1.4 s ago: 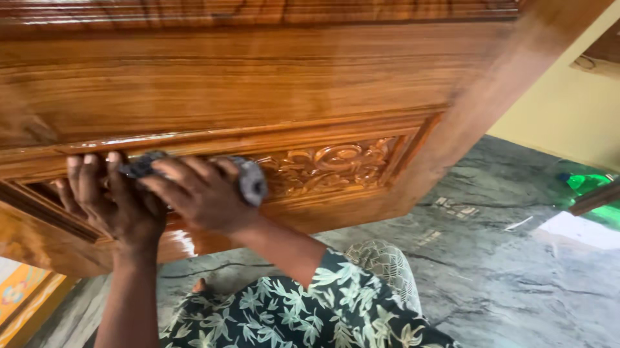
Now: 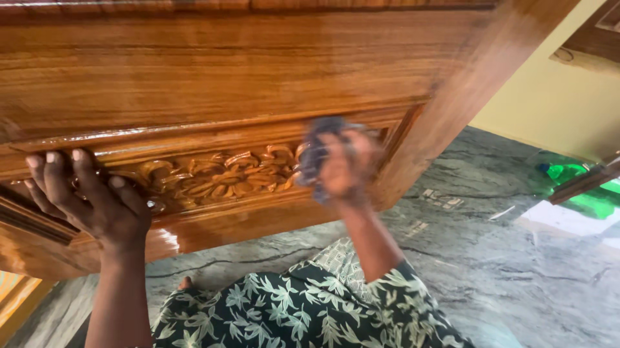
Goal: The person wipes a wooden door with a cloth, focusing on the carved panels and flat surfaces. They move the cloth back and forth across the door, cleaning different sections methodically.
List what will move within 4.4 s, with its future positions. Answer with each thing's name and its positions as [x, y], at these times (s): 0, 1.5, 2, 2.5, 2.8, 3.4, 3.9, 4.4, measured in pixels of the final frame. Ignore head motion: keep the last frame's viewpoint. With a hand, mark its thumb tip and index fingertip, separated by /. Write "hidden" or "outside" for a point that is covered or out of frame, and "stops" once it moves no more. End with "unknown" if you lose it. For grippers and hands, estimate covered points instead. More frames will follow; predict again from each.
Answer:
dark blue-grey dotted cloth: [325, 155] [264, 200] [326, 186] [243, 207] [205, 199] [255, 171] outside [161, 164]
left hand: [109, 181]/[76, 152] [102, 183]/[67, 153] [104, 182]/[70, 153] [118, 188]/[74, 162] [226, 227]/[195, 199] [265, 189]/[269, 178] outside [216, 150]/[212, 134]
right hand: [323, 147]/[327, 135] [228, 200]/[221, 182] [327, 185]/[329, 170] [241, 222]/[253, 192] [243, 228]/[227, 195] [331, 149]/[343, 120] [313, 187]/[334, 165] [312, 196]/[335, 176]

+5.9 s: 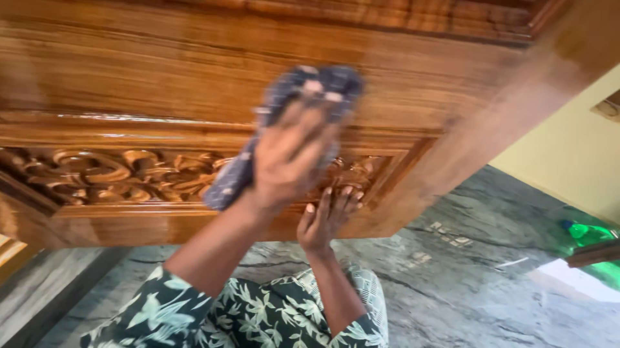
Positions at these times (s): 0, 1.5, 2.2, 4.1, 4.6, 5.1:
dark blue-grey dotted cloth: [295, 116] [179, 150] [307, 147] [309, 138] [414, 137] [187, 132]
left hand: [328, 139]/[337, 119] [224, 157]/[223, 145] [169, 151]/[171, 124] unknown
right hand: [310, 206]/[330, 188] [311, 211]/[329, 191] [272, 156]/[284, 133] [289, 135]/[283, 125] [375, 145]/[394, 129] [174, 147]/[140, 132]

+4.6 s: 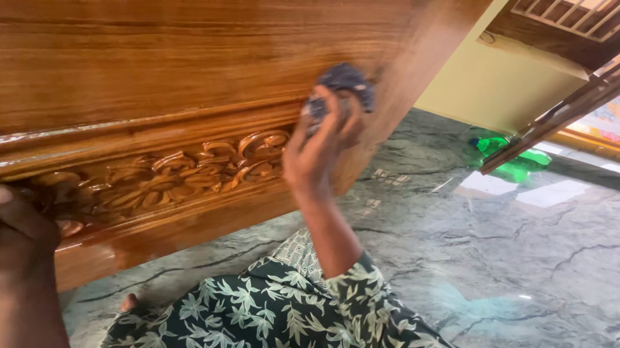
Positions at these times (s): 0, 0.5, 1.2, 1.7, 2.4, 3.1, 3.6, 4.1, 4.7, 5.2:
dark blue-grey dotted cloth: [341, 94] [86, 147] [357, 111] [310, 178] [136, 251] [126, 199] [245, 167] [141, 224] [171, 167] [12, 215]
left hand: [23, 191]/[29, 179] [13, 201]/outside [12, 189]/[6, 182] unknown
right hand: [307, 112]/[321, 91] [75, 170]/[15, 161] [335, 119]/[360, 102] [300, 176]/[323, 163] [143, 269]/[135, 237] [110, 217]/[82, 207] [255, 167]/[241, 154] [136, 248]/[138, 214] [237, 139]/[254, 98] [253, 155]/[266, 122]

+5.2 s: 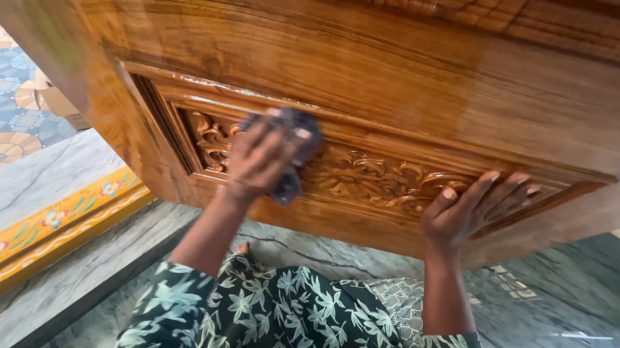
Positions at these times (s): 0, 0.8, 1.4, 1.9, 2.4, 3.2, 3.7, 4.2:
dark blue-grey dotted cloth: [289, 147] [189, 164] [248, 199] [392, 234] [197, 143] [347, 200] [243, 144] [362, 176]
left hand: [296, 148]/[302, 139] [187, 155]/[171, 135] [256, 198]/[231, 182] [379, 255]/[387, 225] [213, 152]/[180, 124] [347, 217]/[359, 202] [260, 141]/[238, 123] [380, 191]/[387, 164]
right hand: [456, 189]/[496, 171] [445, 201]/[478, 183] [443, 200]/[476, 182] [443, 203]/[477, 187] stops

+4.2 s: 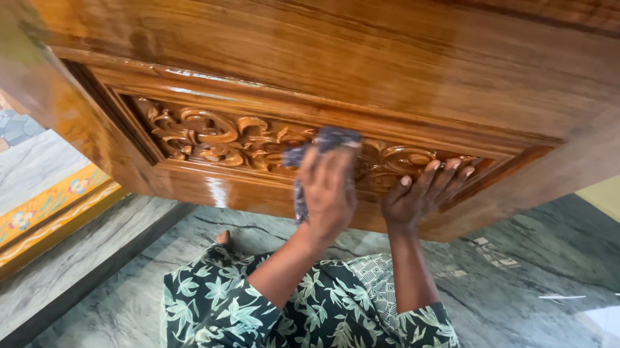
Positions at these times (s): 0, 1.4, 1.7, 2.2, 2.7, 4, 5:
dark blue-grey dotted cloth: [322, 157] [260, 138] [354, 156] [331, 151] [349, 165] [364, 155] [368, 156]
left hand: [341, 171]/[345, 143] [294, 163]/[290, 134] [379, 181]/[378, 150] [246, 147]/[237, 123] [223, 136]/[196, 105] [238, 142]/[204, 114] [239, 139]/[206, 112]
right hand: [408, 178]/[437, 160] [405, 179]/[434, 161] [407, 193]/[434, 167] [307, 162]/[304, 144] [316, 172]/[325, 151] [358, 169]/[352, 154] [359, 183]/[363, 157]

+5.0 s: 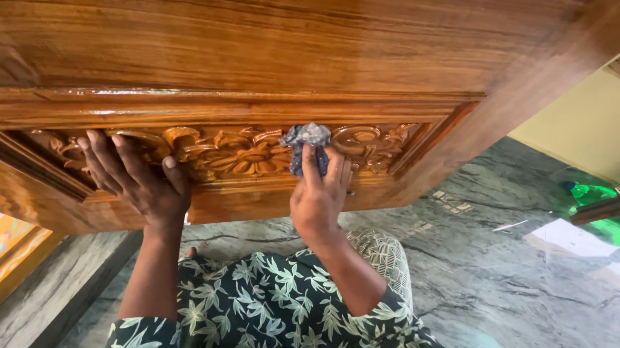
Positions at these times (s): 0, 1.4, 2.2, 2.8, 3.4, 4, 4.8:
dark blue-grey dotted cloth: [308, 147] [397, 160] [370, 176] [314, 153] [345, 187] [252, 176] [362, 197]
right hand: [306, 175]/[303, 148] [399, 167]/[399, 151] [356, 193]/[363, 177] [280, 151]/[310, 121] [357, 184]/[367, 172] [236, 192]/[219, 180] [343, 196]/[345, 182]

